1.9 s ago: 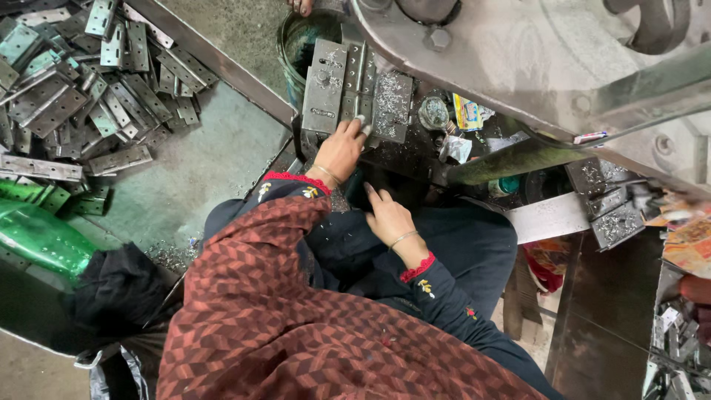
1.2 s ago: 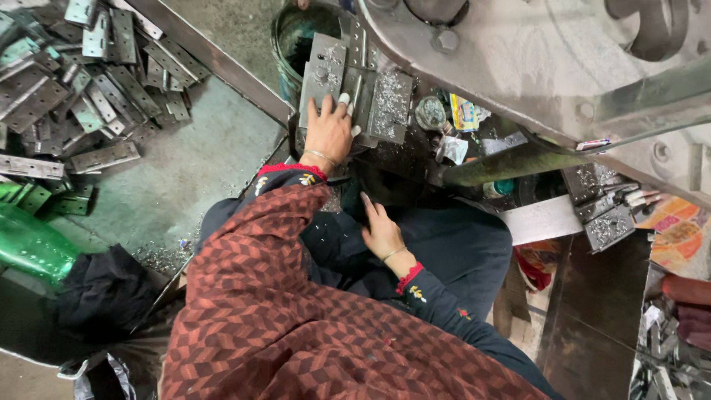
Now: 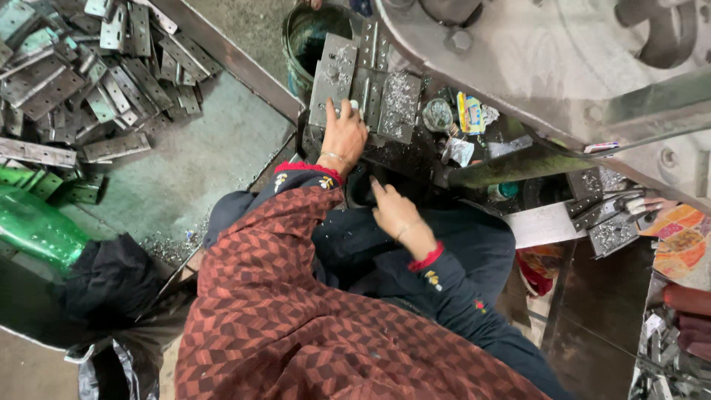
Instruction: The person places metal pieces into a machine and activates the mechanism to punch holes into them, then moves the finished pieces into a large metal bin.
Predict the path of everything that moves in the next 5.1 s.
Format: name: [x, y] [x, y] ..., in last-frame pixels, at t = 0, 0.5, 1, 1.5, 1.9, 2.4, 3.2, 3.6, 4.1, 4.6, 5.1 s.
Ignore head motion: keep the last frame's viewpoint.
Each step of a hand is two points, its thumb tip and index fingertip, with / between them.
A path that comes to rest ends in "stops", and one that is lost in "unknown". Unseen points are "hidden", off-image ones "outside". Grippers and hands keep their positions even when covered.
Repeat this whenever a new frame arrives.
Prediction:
black padded lever handle: [362, 187] [359, 194] [360, 198] [356, 206] [361, 194] [359, 203] [365, 189] [375, 192] [372, 199] [371, 192] [361, 208]
steel hinge: [367, 97] [367, 94] [369, 85] [369, 83] [369, 74] [370, 75] [370, 121] [366, 123] [384, 127] [367, 117] [364, 105]
left hand: [361, 130]/[356, 125] [363, 123]/[358, 108] [366, 113]/[359, 103] [362, 112]/[356, 101] [359, 112]/[356, 99] [360, 110]/[359, 94] [354, 141]/[353, 128] [350, 140]/[354, 126] [348, 120]/[345, 90] [357, 138]/[355, 127] [359, 130]/[353, 120]
right hand: [377, 212]/[375, 178] [373, 219]/[373, 185] [372, 226]/[372, 190] [371, 237]/[366, 201] [374, 222]/[372, 188] [371, 232]/[371, 196] [373, 217]/[374, 182] [374, 204]/[386, 174] [405, 150]/[411, 139] [379, 183]/[383, 157] [367, 238]/[376, 205]

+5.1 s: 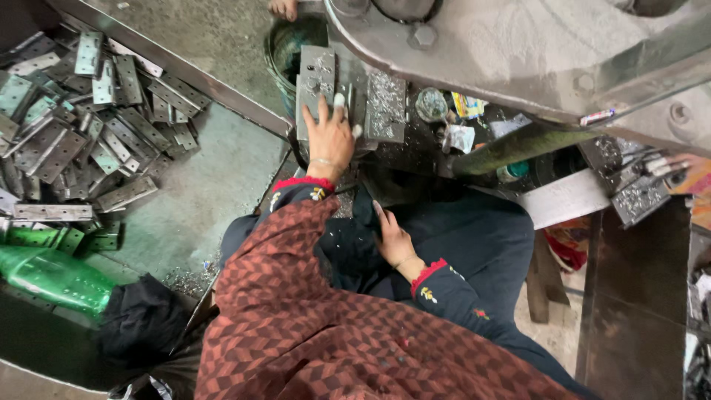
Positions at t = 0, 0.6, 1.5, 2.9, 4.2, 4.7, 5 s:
steel hinge: [349, 104] [355, 92] [352, 86] [353, 76] [345, 66] stops
steel hinge: hidden hidden hidden hidden hidden [114, 145] [185, 175]
left hand: [347, 131]/[341, 121] [354, 121]/[347, 106] [347, 115]/[343, 96] [353, 115]/[343, 104] [141, 163]/[110, 165] [141, 172]/[122, 165] [190, 187]/[188, 181]
right hand: [375, 238]/[378, 204] [377, 232]/[377, 197] [376, 220]/[374, 190] [381, 220]/[376, 189] [367, 220]/[367, 194] stops

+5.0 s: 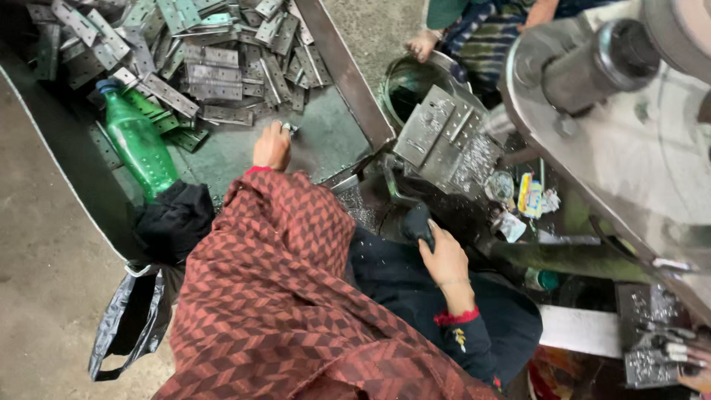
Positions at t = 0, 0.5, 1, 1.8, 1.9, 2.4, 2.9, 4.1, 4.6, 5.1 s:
black padded lever handle: [418, 223] [419, 228] [423, 225] [412, 230] [415, 229] [408, 233] [408, 235] [411, 231] stops
steel hinge: [286, 130] [346, 112] [444, 154] [450, 141] [450, 144] [452, 141] [452, 134] [459, 120] stops
left hand: [283, 141]/[284, 136] [341, 115]/[345, 112] [429, 186]/[437, 176] [441, 167]/[446, 147] [437, 167]/[437, 150] [437, 167]/[438, 152] [439, 155]/[438, 144] [443, 146]/[443, 134] [445, 147]/[447, 131] [441, 148]/[442, 135]
right hand: [422, 240]/[431, 219] [421, 243]/[432, 222] [422, 243]/[433, 220] [412, 260]/[426, 227] [415, 257]/[429, 223] [405, 256]/[421, 228] [410, 262]/[421, 230] [413, 257]/[423, 225] stops

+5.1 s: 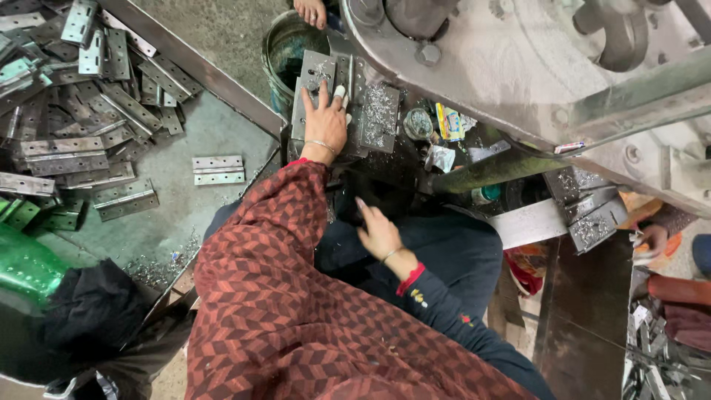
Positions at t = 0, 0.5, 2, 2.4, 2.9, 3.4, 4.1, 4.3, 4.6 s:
steel hinge: [350, 80] [356, 78] [356, 148] [360, 138] [346, 127] [347, 114] [347, 112] [350, 110] [348, 104]
left hand: [346, 116]/[342, 100] [349, 112]/[346, 93] [333, 142]/[335, 132] [324, 123]/[320, 95] [351, 156]/[339, 137] [347, 139]/[339, 120] [344, 138]/[336, 130] [342, 137]/[336, 129] [342, 131]/[338, 121]
right hand: [362, 231]/[359, 196] [356, 243]/[358, 209] [368, 183]/[380, 155] [383, 152]/[389, 140] [363, 192]/[366, 164] [359, 225]/[369, 191] [362, 221]/[365, 190] [356, 236]/[363, 203] [361, 226]/[367, 193]

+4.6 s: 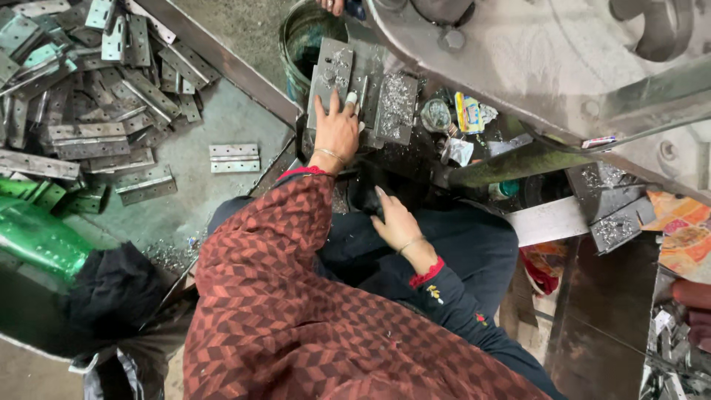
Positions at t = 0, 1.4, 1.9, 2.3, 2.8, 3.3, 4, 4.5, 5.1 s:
black padded lever handle: [366, 197] [364, 202] [364, 205] [355, 203] [356, 199] [357, 200] [346, 186] [358, 192] [360, 202]
steel hinge: [362, 98] [364, 77] [355, 88] stops
steel hinge: [234, 158] [234, 158] [234, 158] [232, 170] [233, 168] [237, 181] [305, 162] [375, 142] [365, 133]
left hand: [356, 125]/[352, 114] [358, 114]/[354, 99] [340, 110]/[331, 83] [224, 157]/[219, 149] [226, 173]/[225, 147] [233, 163]/[231, 153] [302, 125]/[300, 103] [345, 132]/[342, 109] [332, 138]/[340, 115]
right hand: [374, 220]/[380, 187] [371, 226]/[373, 195] [369, 227]/[374, 194] [363, 223]/[365, 193] [367, 221]/[369, 191] [370, 221]/[370, 194] [355, 206]/[358, 193] [365, 212]/[367, 198] [369, 223]/[370, 198]

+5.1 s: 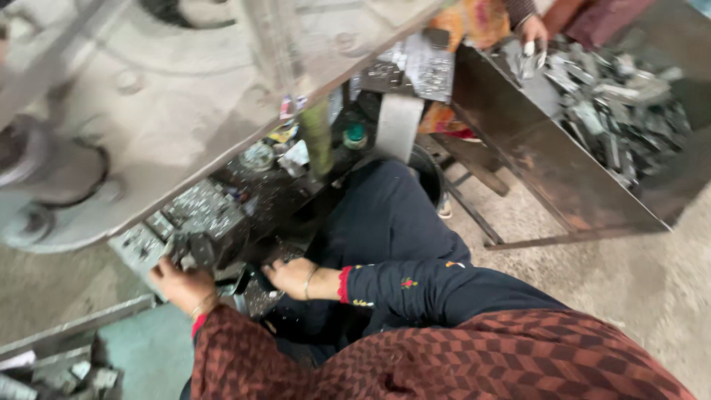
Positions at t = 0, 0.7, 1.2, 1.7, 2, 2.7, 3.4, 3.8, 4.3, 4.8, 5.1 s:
black padded lever handle: [262, 277] [266, 278] [260, 278] [262, 276] [257, 277] [256, 278] hidden hidden hidden hidden [247, 269]
steel hinge: [191, 251] [185, 244] [183, 243] [188, 236] [190, 236] [182, 230] [192, 234] [192, 239] [191, 238] [190, 235] [179, 232]
left hand: [187, 271]/[169, 255] [216, 253]/[191, 245] [213, 251]/[184, 246] [213, 258]/[194, 247] [207, 259]/[201, 252] [201, 255]/[200, 253] [197, 265]/[192, 251] [212, 268]/[193, 257] [214, 266]/[200, 267] [206, 267]/[196, 252] [200, 261]/[189, 246]
right hand: [283, 283]/[264, 267] [287, 280]/[267, 265] [286, 283]/[262, 265] [290, 284]/[265, 261] [281, 288]/[262, 269] [278, 280]/[265, 269] [241, 280]/[214, 267] [243, 279]/[229, 269] [250, 276]/[249, 273] [249, 271]/[232, 259] [275, 283]/[246, 251]

